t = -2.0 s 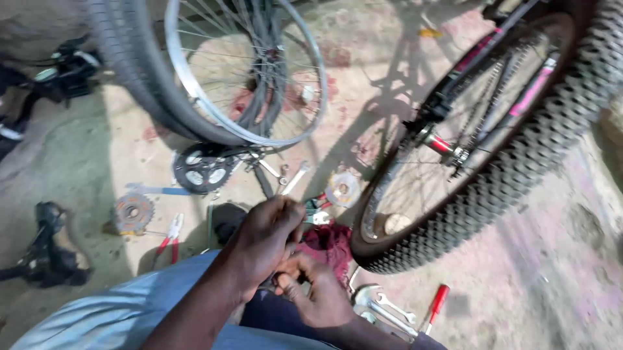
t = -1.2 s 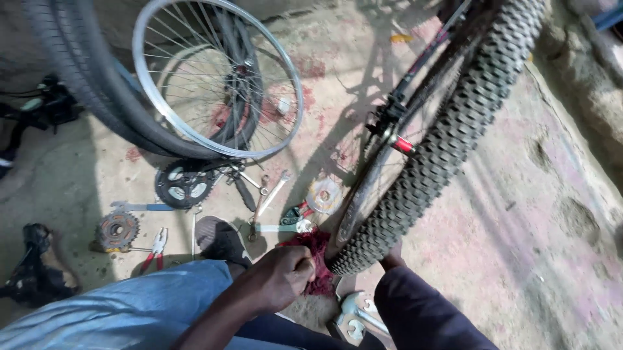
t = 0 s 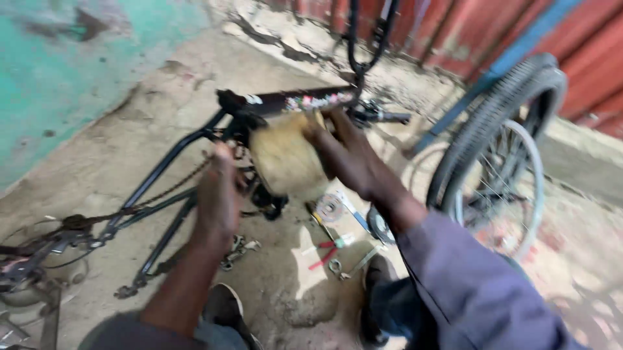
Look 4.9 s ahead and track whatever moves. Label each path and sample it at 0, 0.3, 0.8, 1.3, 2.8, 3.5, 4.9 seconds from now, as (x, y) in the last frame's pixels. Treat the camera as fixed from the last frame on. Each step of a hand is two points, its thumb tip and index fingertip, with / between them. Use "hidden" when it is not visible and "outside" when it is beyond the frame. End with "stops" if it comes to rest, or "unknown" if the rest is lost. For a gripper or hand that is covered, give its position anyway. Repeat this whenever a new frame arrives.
tan grease jar: (289, 156) (279, 179) (253, 197) (277, 186) (294, 227) (280, 230) (280, 230)
round jar lid: hidden (313, 182) (282, 201) (316, 188) (310, 200) (345, 214) (344, 215)
left hand: (222, 151)/(244, 182) (282, 199)/(251, 171) (229, 171)/(266, 199) (279, 224)/(252, 168) (273, 222)/(302, 238) (261, 255)/(263, 262) (213, 135)/(213, 147)
right hand: (304, 125)/(309, 124) (293, 139)/(286, 165) (274, 222)/(252, 172) (302, 157)/(294, 159) (305, 224)/(302, 191) (354, 211)/(353, 210) (291, 216)/(296, 211)

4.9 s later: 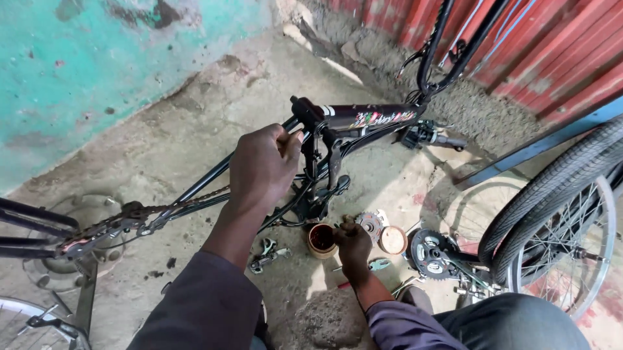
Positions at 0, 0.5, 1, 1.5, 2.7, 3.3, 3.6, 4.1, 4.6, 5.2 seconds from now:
small metal bolt: hidden hidden hidden hidden hidden (352, 204) (351, 163) (347, 146) (352, 146) (346, 148)
left hand: (296, 140)/(291, 152) (306, 149)/(299, 157) (315, 155)/(305, 162) (318, 159)/(307, 166) (317, 163)/(301, 172) (299, 152)/(286, 163) (292, 148)/(285, 154) (295, 148)/(289, 156) (299, 150)/(292, 161) (301, 153)/(295, 164)
right hand: (338, 231)/(343, 227) (325, 237)/(335, 238) (323, 234)/(333, 235) (324, 237)/(332, 236) (322, 235)/(328, 235) (352, 208)/(359, 210) (349, 170)/(360, 165) (350, 151)/(356, 147) (352, 147)/(357, 144) (344, 148)/(353, 146)

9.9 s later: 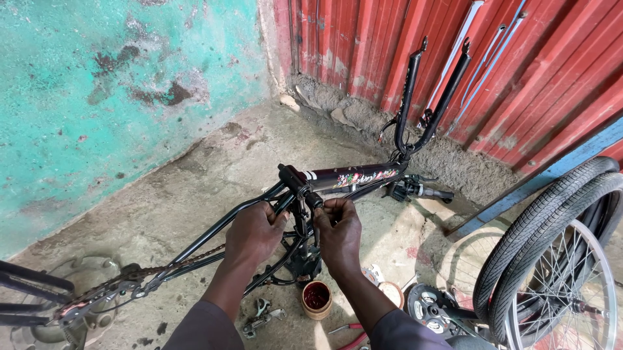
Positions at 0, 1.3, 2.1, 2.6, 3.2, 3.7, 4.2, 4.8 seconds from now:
right hand: (319, 209)/(325, 205) (319, 213)/(324, 206) (322, 207)/(319, 214) (323, 204)/(316, 216) (320, 208)/(323, 207) stops

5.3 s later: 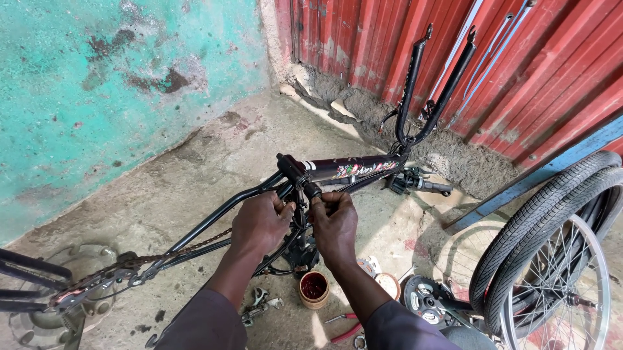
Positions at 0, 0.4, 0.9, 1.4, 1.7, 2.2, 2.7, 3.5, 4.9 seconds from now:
left hand: (287, 208)/(280, 216) (287, 208)/(279, 215) (286, 208)/(279, 215) (294, 200)/(295, 205) (298, 201)/(298, 207) stops

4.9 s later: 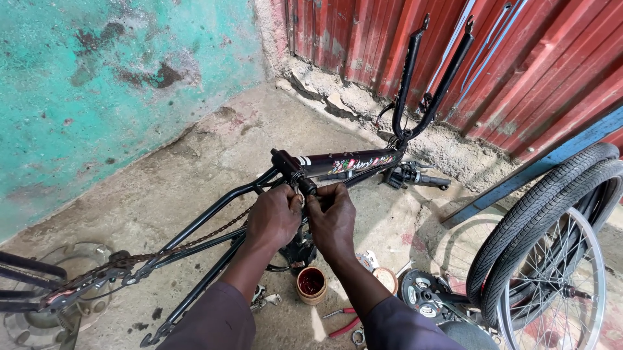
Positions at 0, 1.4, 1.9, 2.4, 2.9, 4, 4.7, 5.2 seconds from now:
left hand: (294, 199)/(293, 205) (292, 208)/(288, 212) (316, 243)/(323, 247) (342, 257)/(353, 267) (367, 274)/(376, 281) (370, 300)/(378, 308) (347, 317)/(352, 327) (362, 323)/(369, 330)
right hand: (311, 198)/(317, 195) (306, 194)/(312, 207) (342, 242)/(353, 245) (401, 220)/(393, 235) (406, 288)/(403, 287) (389, 306)/(398, 279) (424, 293)/(424, 278) (452, 348)/outside

